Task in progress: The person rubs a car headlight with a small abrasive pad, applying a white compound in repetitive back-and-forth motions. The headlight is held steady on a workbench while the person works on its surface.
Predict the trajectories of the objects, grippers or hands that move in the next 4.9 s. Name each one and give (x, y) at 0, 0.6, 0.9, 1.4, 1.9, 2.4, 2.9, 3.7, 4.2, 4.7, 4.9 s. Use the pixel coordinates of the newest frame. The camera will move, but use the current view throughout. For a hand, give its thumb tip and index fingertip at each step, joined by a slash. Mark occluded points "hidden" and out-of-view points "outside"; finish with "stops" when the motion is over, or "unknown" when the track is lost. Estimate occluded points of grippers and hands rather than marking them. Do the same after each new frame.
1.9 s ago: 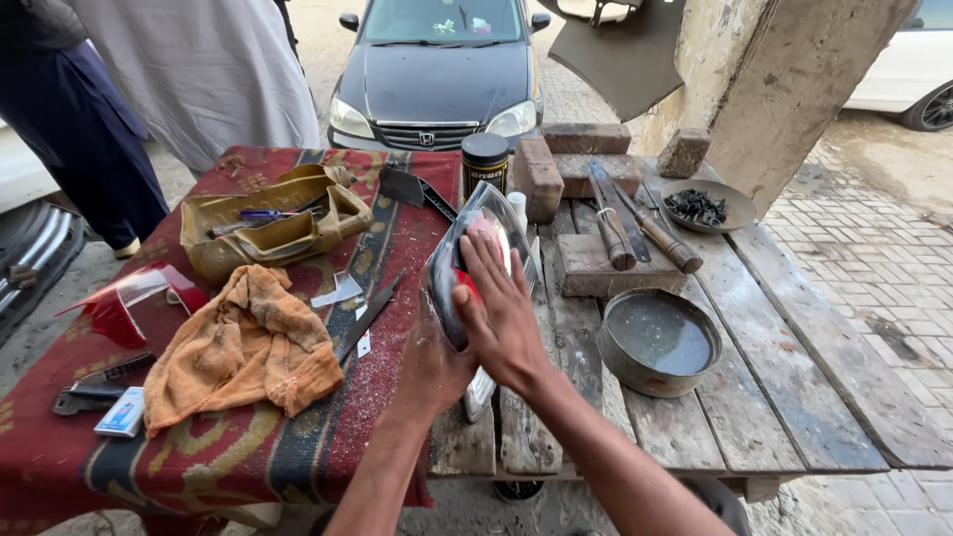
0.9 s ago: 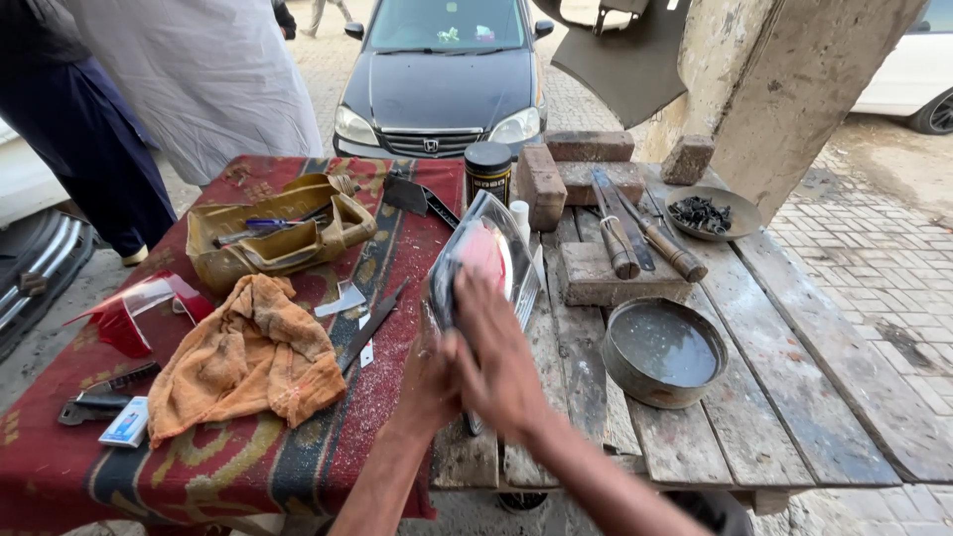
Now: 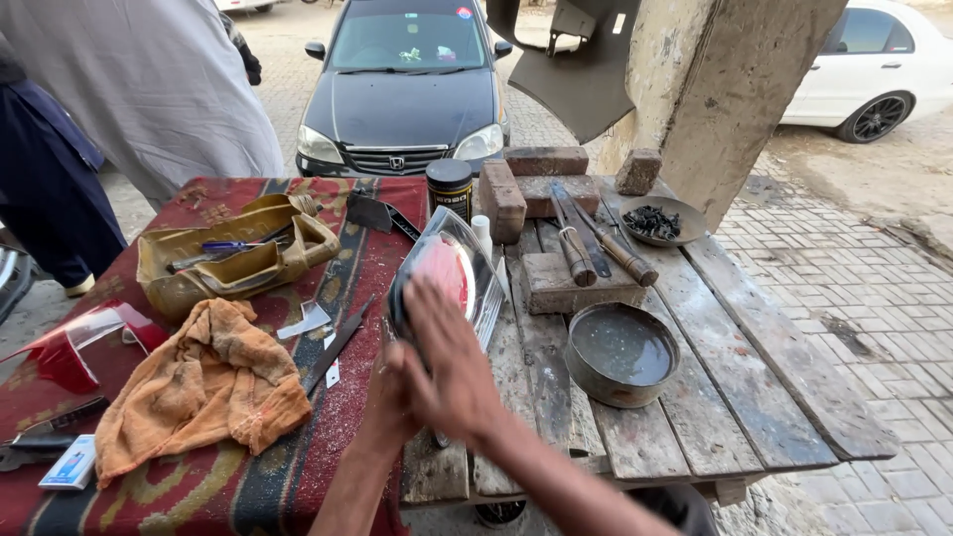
small black abrasive pad: (408, 307) (426, 301) (426, 301) (422, 285) (413, 336) (428, 270) (426, 327) (424, 283) (417, 297) (411, 336) (427, 284)
left hand: (474, 337)/(436, 280) (452, 342)/(422, 287) (451, 341)/(432, 293) (445, 334)/(416, 282) (447, 331)/(405, 274) (463, 346)/(407, 283) (454, 332)/(414, 299) (458, 315)/(422, 271) (454, 321)/(419, 271) (450, 329)/(411, 273) (448, 330)/(412, 280)
right hand: (388, 357)/(399, 289) (416, 342)/(428, 283) (410, 343)/(426, 279) (407, 331)/(417, 271) (398, 407)/(407, 328) (418, 309)/(427, 257) (409, 388)/(419, 313) (399, 330)/(422, 262) (407, 336)/(411, 277) (397, 397)/(410, 317) (414, 324)/(424, 265)

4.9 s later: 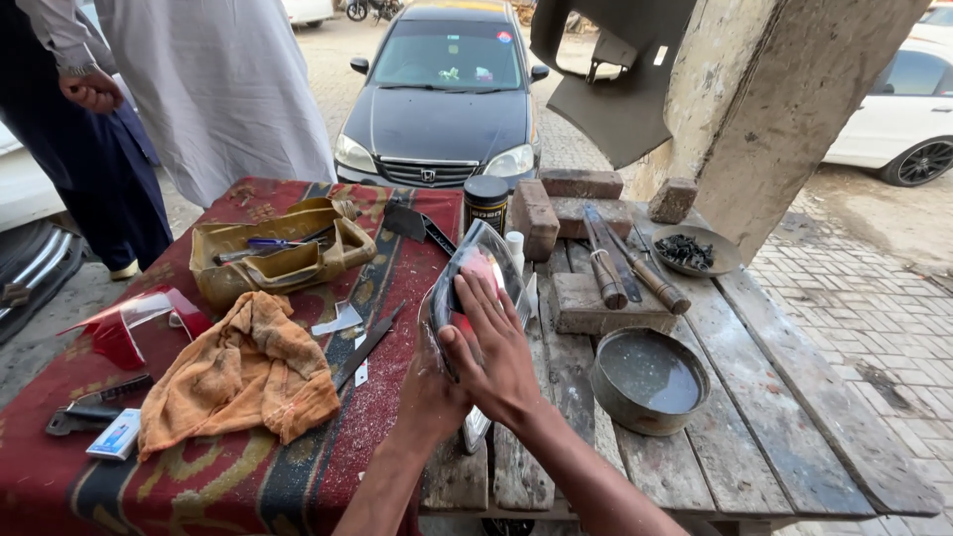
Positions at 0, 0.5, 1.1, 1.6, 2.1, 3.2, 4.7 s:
small black abrasive pad: (460, 293) (453, 347) (439, 315) (468, 293) (458, 342) (461, 331) (453, 355)
left hand: (476, 339)/(444, 289) (485, 376)/(434, 297) (497, 351)/(455, 292) (498, 349)/(447, 291) (461, 397)/(426, 308) (475, 342)/(435, 287) (471, 371)/(415, 319)
right hand: (446, 330)/(458, 276) (438, 409)/(445, 334) (431, 369)/(435, 301) (464, 327)/(467, 274) (448, 394)/(453, 328) (443, 376)/(458, 317) (447, 408)/(452, 346)

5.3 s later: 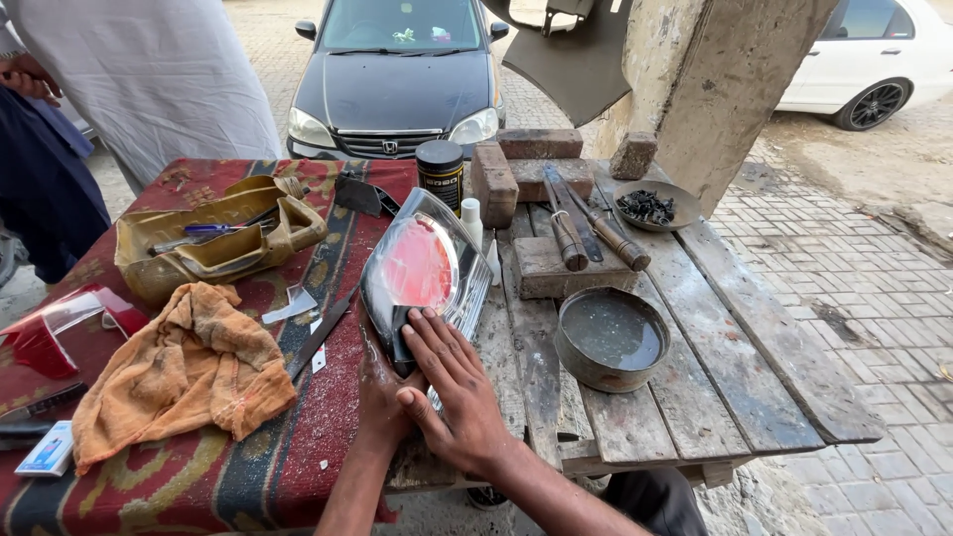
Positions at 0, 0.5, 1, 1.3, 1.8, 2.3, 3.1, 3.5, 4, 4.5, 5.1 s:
small black abrasive pad: (405, 337) (413, 335) (413, 337) (413, 336) (417, 325) (419, 318) (410, 275) (414, 275) (418, 275) (387, 290) (389, 291)
left hand: (459, 349)/(410, 301) (440, 345)/(397, 299) (438, 345)/(380, 295) (442, 348)/(406, 299) (446, 333)/(407, 297) (434, 334)/(371, 270) (452, 320)/(404, 263) (432, 307)/(393, 261) (443, 309)/(395, 255) stops
right hand: (403, 392)/(404, 328) (413, 389)/(413, 327) (414, 389)/(412, 328) (414, 389)/(412, 328) (416, 371)/(417, 316) (416, 364)/(418, 310) (398, 320)/(405, 259) (405, 316)/(408, 259) (414, 310)/(412, 257) (386, 334)/(381, 270) (398, 335)/(383, 275)

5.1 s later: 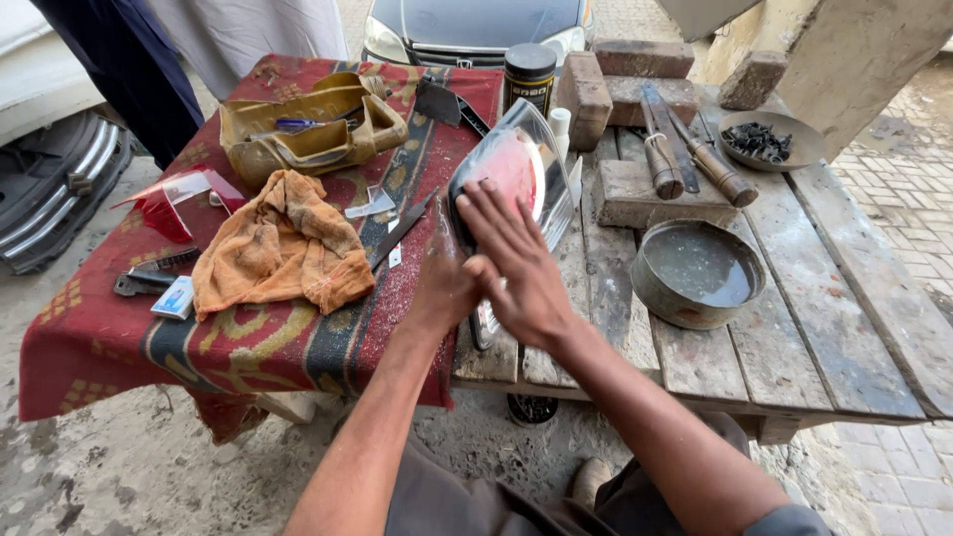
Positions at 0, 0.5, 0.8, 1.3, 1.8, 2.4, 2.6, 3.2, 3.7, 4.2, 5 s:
clear and red car light: (508, 189) (507, 193) (512, 195) (507, 202) (507, 199) (511, 203) (502, 196) (502, 198) (508, 202) (517, 213) (512, 208)
small black abrasive pad: (463, 217) (456, 215) (464, 219) (479, 182) (491, 199) (500, 189) (466, 233) (480, 207) (464, 237) (486, 200) (499, 203)
left hand: (518, 248)/(473, 184) (494, 272)/(495, 239) (512, 256)/(502, 214) (529, 263)/(502, 210) (520, 253)/(480, 182) (526, 251)/(494, 204) (515, 252)/(490, 214) (530, 254)/(495, 202) (508, 266)/(469, 203) (542, 264)/(509, 221) (533, 264)/(491, 201)
right hand: (469, 264)/(457, 200) (462, 251)/(442, 198) (475, 252)/(455, 199) (488, 212)/(474, 162) (505, 223)/(484, 180) (513, 210)/(494, 166) (476, 259)/(454, 211) (491, 236)/(471, 193) (470, 277)/(454, 225) (489, 226)/(475, 178) (510, 227)/(489, 182)

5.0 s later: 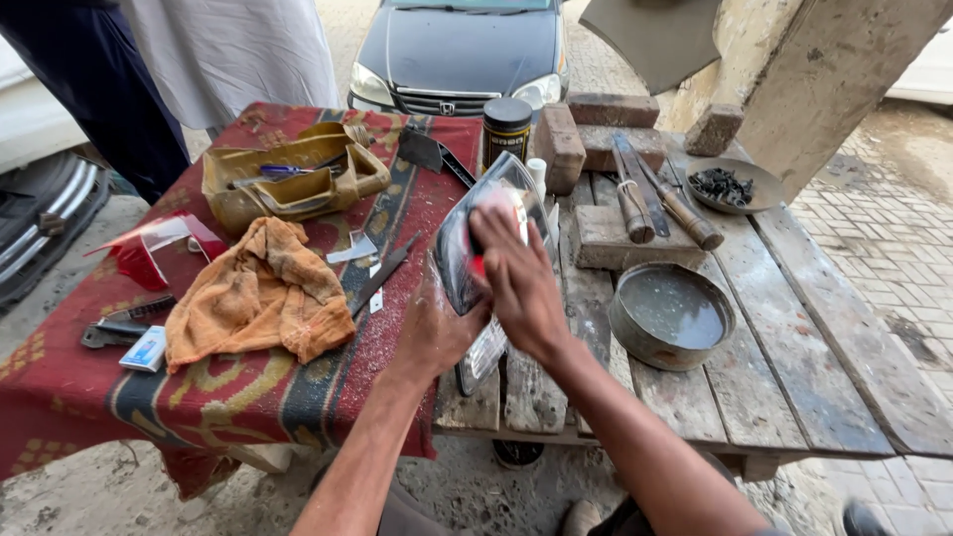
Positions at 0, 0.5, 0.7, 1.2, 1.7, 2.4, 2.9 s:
small black abrasive pad: (478, 235) (459, 284) (465, 266) (483, 206) (459, 257) (494, 226) (472, 256)
left hand: (512, 293)/(472, 233) (504, 310)/(476, 252) (504, 300)/(479, 248) (516, 290)/(488, 245) (516, 290)/(488, 259) (509, 296)/(479, 240) (517, 289)/(465, 226)
right hand: (488, 258)/(468, 215) (473, 317)/(447, 269) (475, 299)/(453, 249) (492, 220)/(474, 188) (467, 276)/(448, 233) (494, 264)/(488, 210) (480, 285)/(464, 235)

